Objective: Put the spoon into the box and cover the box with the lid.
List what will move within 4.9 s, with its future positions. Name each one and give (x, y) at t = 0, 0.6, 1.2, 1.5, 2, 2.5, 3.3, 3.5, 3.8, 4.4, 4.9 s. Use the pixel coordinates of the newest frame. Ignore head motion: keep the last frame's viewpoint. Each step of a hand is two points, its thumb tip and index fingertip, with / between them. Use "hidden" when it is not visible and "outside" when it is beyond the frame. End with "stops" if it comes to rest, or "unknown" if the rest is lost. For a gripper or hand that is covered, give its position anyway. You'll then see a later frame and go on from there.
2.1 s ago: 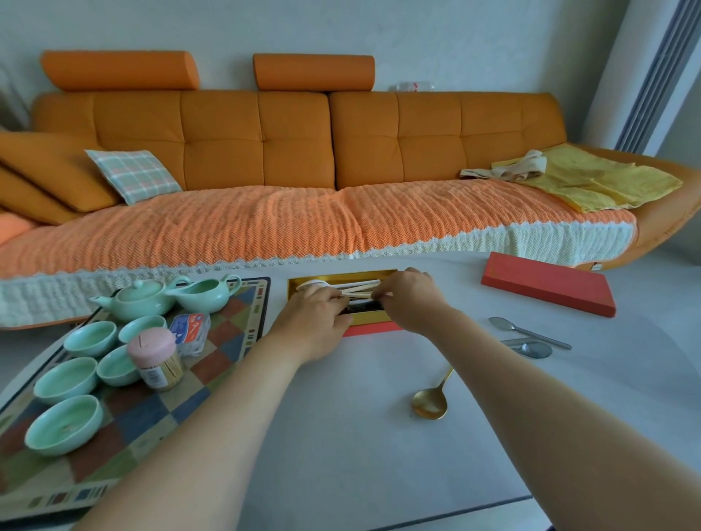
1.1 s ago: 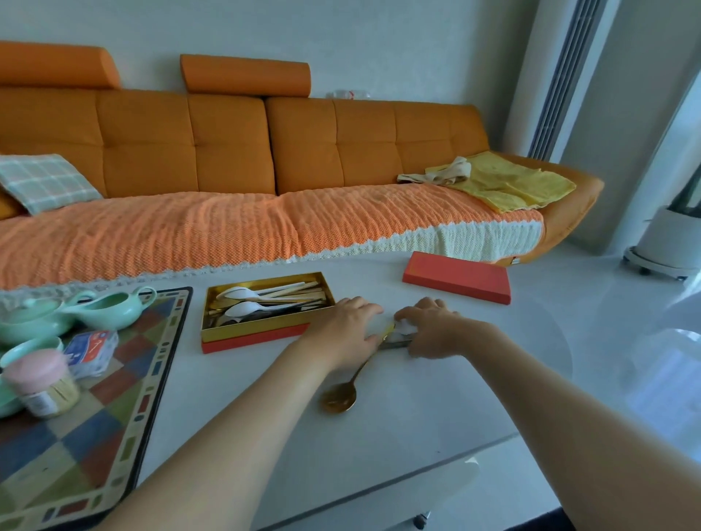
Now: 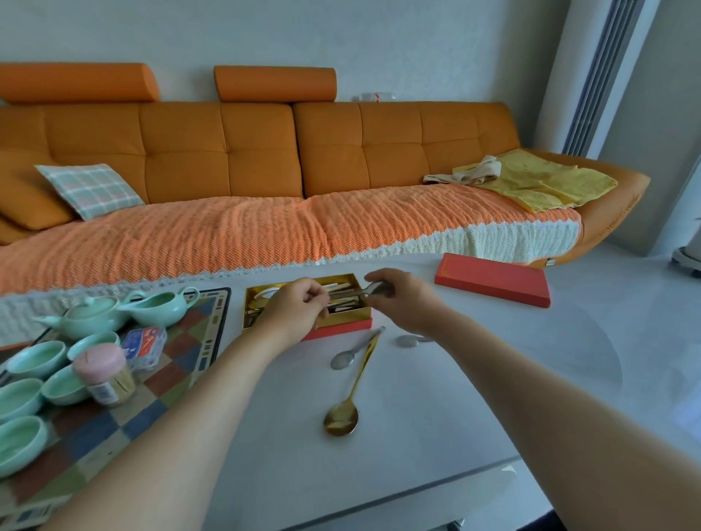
small silver spoon: (356, 293) (294, 265) (290, 302) (300, 299) hidden hidden hidden hidden hidden hidden hidden
slim silver spoon: (422, 339) (422, 339) (422, 339) (412, 340) (398, 341) (376, 319) (256, 290) (248, 296) (255, 295) hidden hidden
round silver spoon: (357, 349) (357, 349) (357, 349) (357, 349) (357, 349) (357, 349) (357, 349) (357, 349) (357, 349) (351, 350) (326, 302)
left hand: (326, 293)/(329, 302) (293, 286)/(295, 292) (307, 317)/(307, 296) (309, 304)/(313, 286) (386, 346)/(391, 325) (382, 325)/(384, 316) (281, 302)/(289, 286) (287, 300)/(291, 292) (294, 303)/(295, 290) (355, 355)/(352, 351) (315, 300)/(320, 297)
right hand: (368, 297)/(367, 280) (314, 258)/(306, 260) (337, 293)/(315, 297) (352, 282)/(329, 290) (400, 343)/(405, 333) (384, 337)/(383, 332) (333, 281)/(319, 285) (333, 287)/(310, 292) (343, 288)/(317, 292) (356, 345)/(347, 343) (341, 301)/(333, 307)

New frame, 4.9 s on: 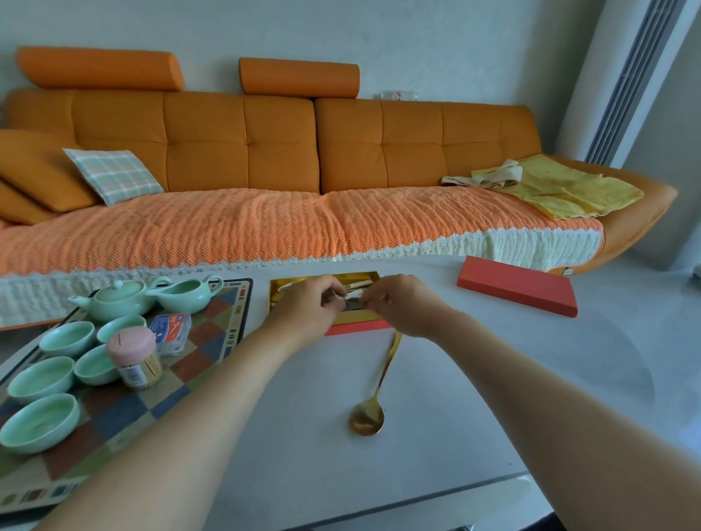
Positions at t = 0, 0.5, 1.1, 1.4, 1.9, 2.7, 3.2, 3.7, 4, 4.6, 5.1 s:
gold spoon: (376, 395) (376, 395) (376, 395) (379, 389) (347, 367) (317, 289) (317, 291) (310, 293) stops
round silver spoon: (352, 299) (335, 298) hidden hidden hidden hidden hidden hidden hidden hidden hidden
red box lid: (518, 285) (518, 285) (518, 285) (518, 285) (518, 285) (518, 285) (518, 285) (518, 285) (518, 285) (520, 279) (484, 276)
left hand: (343, 296)/(348, 293) (317, 313)/(319, 292) (346, 315)/(342, 313) (387, 394)/(367, 373) (332, 381)/(345, 362) (308, 296)/(306, 277) (306, 294)/(300, 274) (330, 287)/(315, 262) (405, 269)/(395, 250) (491, 289)/(472, 264) (456, 281)/(449, 259)
right hand: (368, 299)/(360, 304) (363, 286)/(344, 291) (375, 305)/(353, 316) (386, 374)/(373, 368) (378, 359)/(377, 365) (350, 280)/(324, 283) (343, 282)/(322, 283) (336, 285)/(333, 275) (423, 279)/(421, 269) (525, 298)/(539, 280) (505, 306)/(496, 277)

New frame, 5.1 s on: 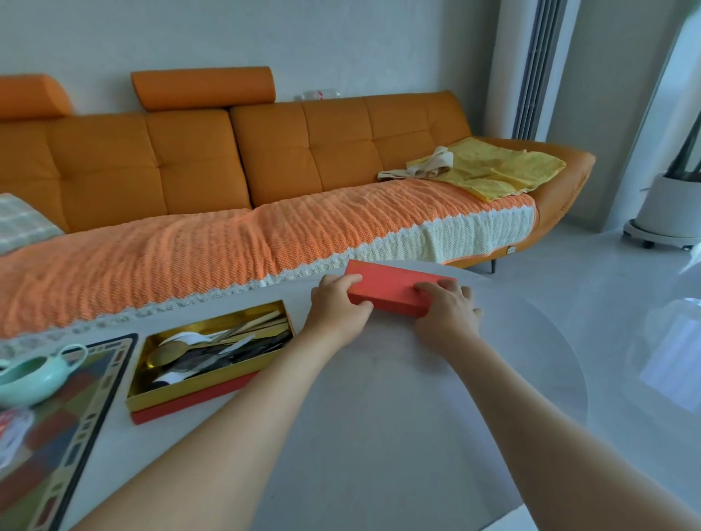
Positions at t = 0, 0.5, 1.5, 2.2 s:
red box lid: (399, 287) (274, 295) (191, 347) (203, 351)
left hand: (366, 300)/(359, 273) (234, 309)/(238, 278) (145, 387)/(137, 344) (152, 337)/(153, 313)
right hand: (427, 316)/(415, 284) (344, 297)/(320, 281) (265, 327)/(260, 308) (246, 323)/(255, 304)

